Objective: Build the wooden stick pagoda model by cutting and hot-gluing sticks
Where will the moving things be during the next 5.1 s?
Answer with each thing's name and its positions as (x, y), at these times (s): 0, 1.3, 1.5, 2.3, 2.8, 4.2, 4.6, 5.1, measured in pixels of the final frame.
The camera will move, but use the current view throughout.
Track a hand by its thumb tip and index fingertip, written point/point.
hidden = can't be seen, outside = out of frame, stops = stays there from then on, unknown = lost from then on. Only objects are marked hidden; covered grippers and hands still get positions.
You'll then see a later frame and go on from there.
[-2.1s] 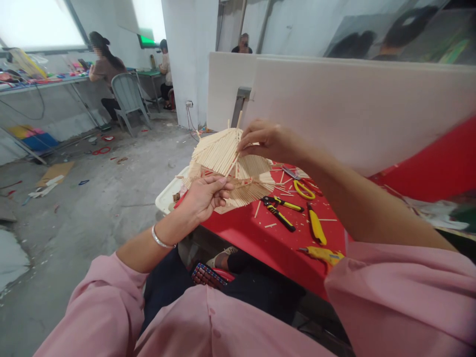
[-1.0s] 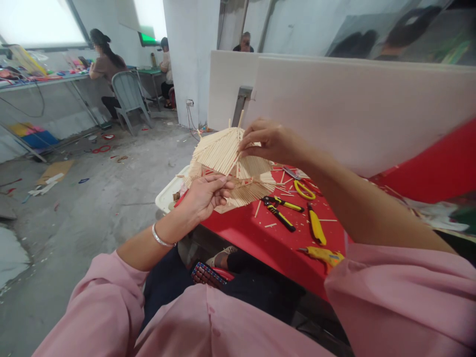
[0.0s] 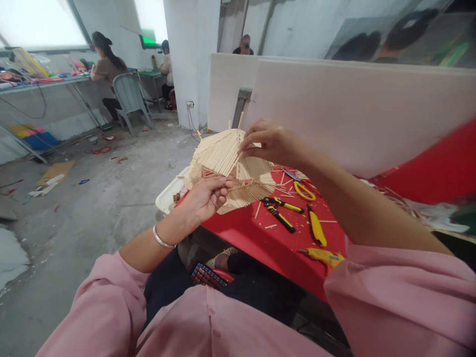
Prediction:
thin wooden stick: (234, 166) (233, 166) (232, 167) (235, 170) (235, 168) (235, 166) (235, 167) (252, 200)
left hand: (227, 181)/(229, 177) (227, 181)/(230, 178) (229, 183)/(233, 179) (226, 188)/(225, 182) (230, 187)/(222, 180) (232, 186)/(229, 180) (232, 189)/(229, 181) (251, 206)/(254, 206)
right hand: (240, 154)/(239, 154) (240, 154)/(239, 156) (241, 156)/(240, 158) (243, 156)/(245, 160) (241, 154)/(242, 158) (240, 154)/(241, 156) (241, 155)/(242, 158) (256, 195)/(254, 197)

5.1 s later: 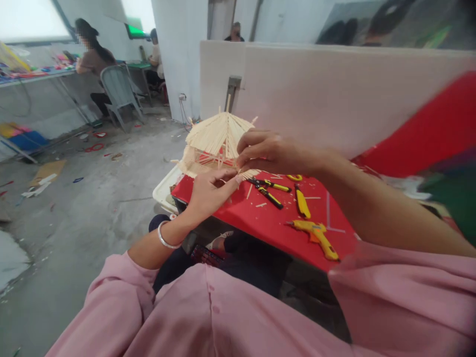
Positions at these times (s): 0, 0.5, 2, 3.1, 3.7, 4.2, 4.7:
yellow hot glue gun: (315, 233) (315, 233) (315, 233) (315, 233) (315, 233) (302, 225) (296, 197)
black and yellow cutting pliers: (267, 189) (267, 189) (287, 214) (303, 229) (275, 191) (273, 195) (273, 195)
thin wooden stick: (239, 173) (278, 198) (273, 194) (273, 202) (267, 198) (278, 211) (246, 193)
left hand: (240, 178)/(242, 178) (270, 202)/(275, 205) (271, 196)/(273, 202) (281, 198)/(277, 206) (271, 198)/(265, 207) (283, 213)/(275, 220) (252, 200)/(247, 204)
right hand: (242, 167)/(242, 171) (282, 192)/(280, 186) (290, 232)/(288, 213) (305, 245)/(301, 233) (272, 199)/(282, 189) (305, 224)/(301, 225) unknown

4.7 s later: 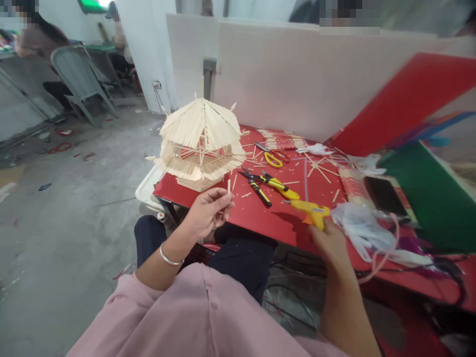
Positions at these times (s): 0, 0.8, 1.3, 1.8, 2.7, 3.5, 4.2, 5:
yellow hot glue gun: (278, 181) (254, 115) (237, 111) (234, 111) (238, 109) (240, 106) (235, 110) (229, 115)
thin wooden stick: (229, 187) (203, 145) (200, 147) (200, 147) (202, 144) (202, 142) (201, 143) (200, 147)
left hand: (235, 194)/(231, 198) (208, 153)/(200, 158) (205, 153)/(197, 159) (205, 153)/(197, 160) (205, 151)/(198, 158) (204, 150)/(202, 156) (205, 150)/(203, 156) (200, 152)/(201, 154)

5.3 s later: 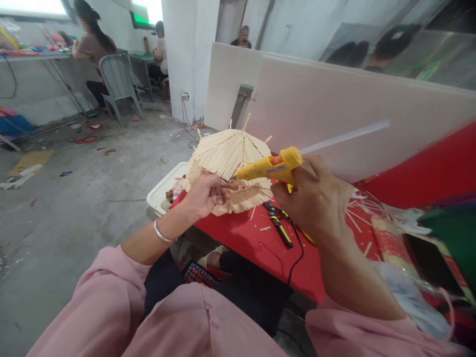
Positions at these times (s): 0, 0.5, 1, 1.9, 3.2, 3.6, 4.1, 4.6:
yellow hot glue gun: (275, 167) (285, 166) (290, 161) (291, 155) (292, 158) stops
left hand: (225, 184)/(229, 185) (225, 186)/(230, 183) (230, 185)/(234, 185) (230, 185)/(230, 192) (230, 185)/(229, 190) (230, 185)/(228, 189) (233, 185)/(229, 186) (236, 185)/(229, 187)
right hand: (279, 177)/(282, 170) (277, 177)/(287, 170) (282, 173)/(295, 167) (284, 167)/(294, 166) (282, 171)/(295, 170) stops

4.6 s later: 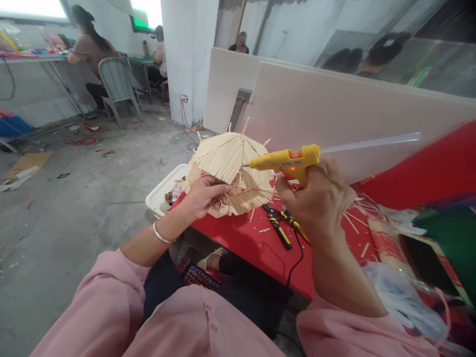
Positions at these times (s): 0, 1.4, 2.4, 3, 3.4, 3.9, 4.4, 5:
yellow hot glue gun: (290, 163) (324, 263) (333, 218) (333, 226) (325, 260) (342, 260) stops
thin wooden stick: hidden (265, 231) (245, 192) (271, 224) (280, 227) (264, 218) (258, 215) (263, 218)
left hand: (236, 187)/(230, 190) (262, 228)/(260, 230) (253, 199)/(241, 201) (277, 230)/(261, 234) (286, 235)/(273, 235) (262, 222)/(261, 226) (253, 219)/(256, 223) (278, 223)/(269, 232)
right hand: (282, 174)/(291, 173) (317, 272)/(323, 277) (307, 224)/(327, 236) (316, 234)/(328, 236) (320, 269)/(327, 272) (283, 205)/(279, 203) (258, 198)/(259, 197) (281, 227)/(273, 229)

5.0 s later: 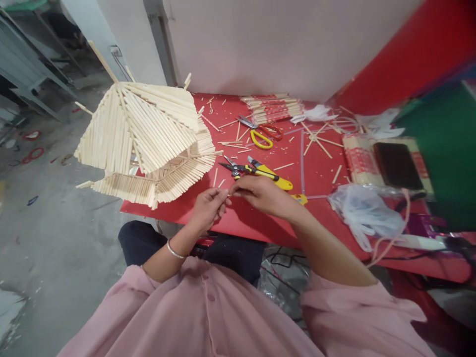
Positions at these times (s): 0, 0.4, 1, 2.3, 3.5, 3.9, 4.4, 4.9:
yellow hot glue gun: (300, 199) (300, 199) (300, 199) (300, 199) (246, 148) (206, 114) (233, 149) (289, 202)
short wooden stick: hidden hidden hidden (250, 211) (138, 184) (140, 167) (181, 221) (223, 200)
left hand: (230, 188)/(228, 199) (240, 199)/(228, 201) (238, 188)/(226, 187) (258, 217)/(247, 217) (148, 187)/(142, 198) (150, 171)/(141, 183) (181, 232)/(181, 239) (221, 204)/(221, 211)
right hand: (236, 190)/(229, 195) (233, 192)/(230, 196) (256, 138)/(252, 136) (258, 212)/(248, 216) (241, 195)/(262, 187) (188, 149)/(215, 123) (224, 173)/(233, 166) (296, 214)/(293, 207)

